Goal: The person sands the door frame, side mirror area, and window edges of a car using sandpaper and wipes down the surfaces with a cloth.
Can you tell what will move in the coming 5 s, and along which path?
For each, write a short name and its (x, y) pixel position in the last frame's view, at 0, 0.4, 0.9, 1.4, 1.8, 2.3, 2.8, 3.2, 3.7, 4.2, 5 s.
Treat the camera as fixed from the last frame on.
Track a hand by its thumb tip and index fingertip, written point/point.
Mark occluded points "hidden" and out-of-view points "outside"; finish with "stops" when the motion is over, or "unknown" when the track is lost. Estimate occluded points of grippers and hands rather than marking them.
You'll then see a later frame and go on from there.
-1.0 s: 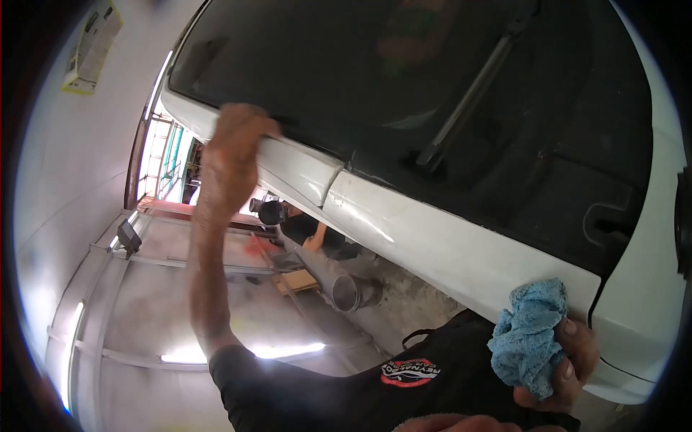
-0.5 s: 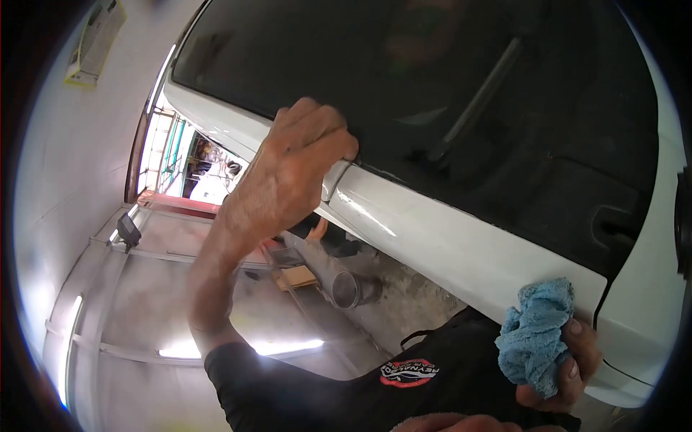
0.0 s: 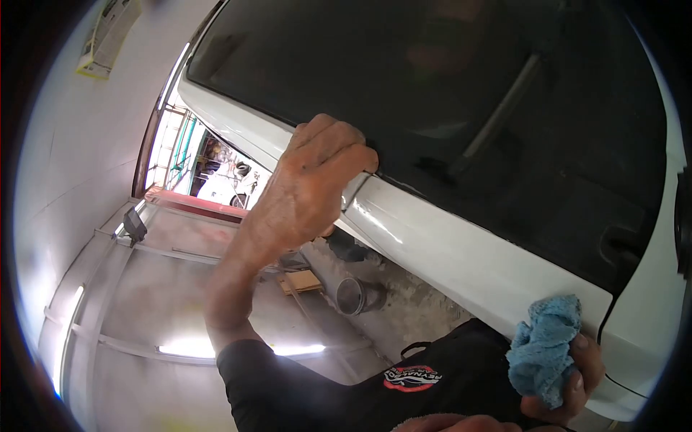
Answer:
blue cloth: (544, 349) (543, 348) (570, 344) (567, 347) (552, 346) (545, 353) (543, 351) (540, 351) (538, 349) (536, 348) (534, 342)
small dark piece of sandpaper: hidden hidden hidden hidden hidden hidden hidden hidden (344, 190) (347, 192) (366, 152)
left hand: (336, 167)/(357, 158) (268, 130)/(282, 122) (200, 96)/(207, 88) (205, 95)/(211, 89) (201, 97)/(209, 89) (292, 147)/(311, 135) (343, 169)/(362, 162) (323, 166)/(353, 156) (339, 192)/(341, 182) (354, 177)/(357, 178) (365, 159)/(361, 152)
right hand: (538, 411)/(582, 372) (533, 391)/(564, 384) (568, 371)/(597, 369) (558, 364)/(590, 354) (544, 365)/(576, 354) (542, 391)/(573, 382) (531, 414)/(579, 377) (534, 415)/(575, 380) (525, 407)/(570, 372) (531, 398)/(567, 368) (536, 392)/(565, 355)

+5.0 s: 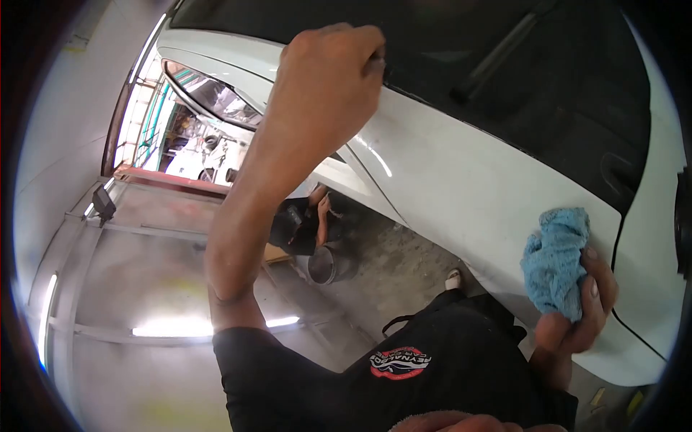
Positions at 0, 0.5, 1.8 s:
blue cloth: (556, 262) (373, 141) (275, 79)
small dark piece of sandpaper: (375, 60) (331, 249) (324, 240)
left hand: (375, 66)/(370, 61) (328, 231)/(327, 230) (323, 231)/(323, 228)
right hand: (565, 318)/(591, 271) (416, 166)/(368, 104) (294, 80)/(262, 59)

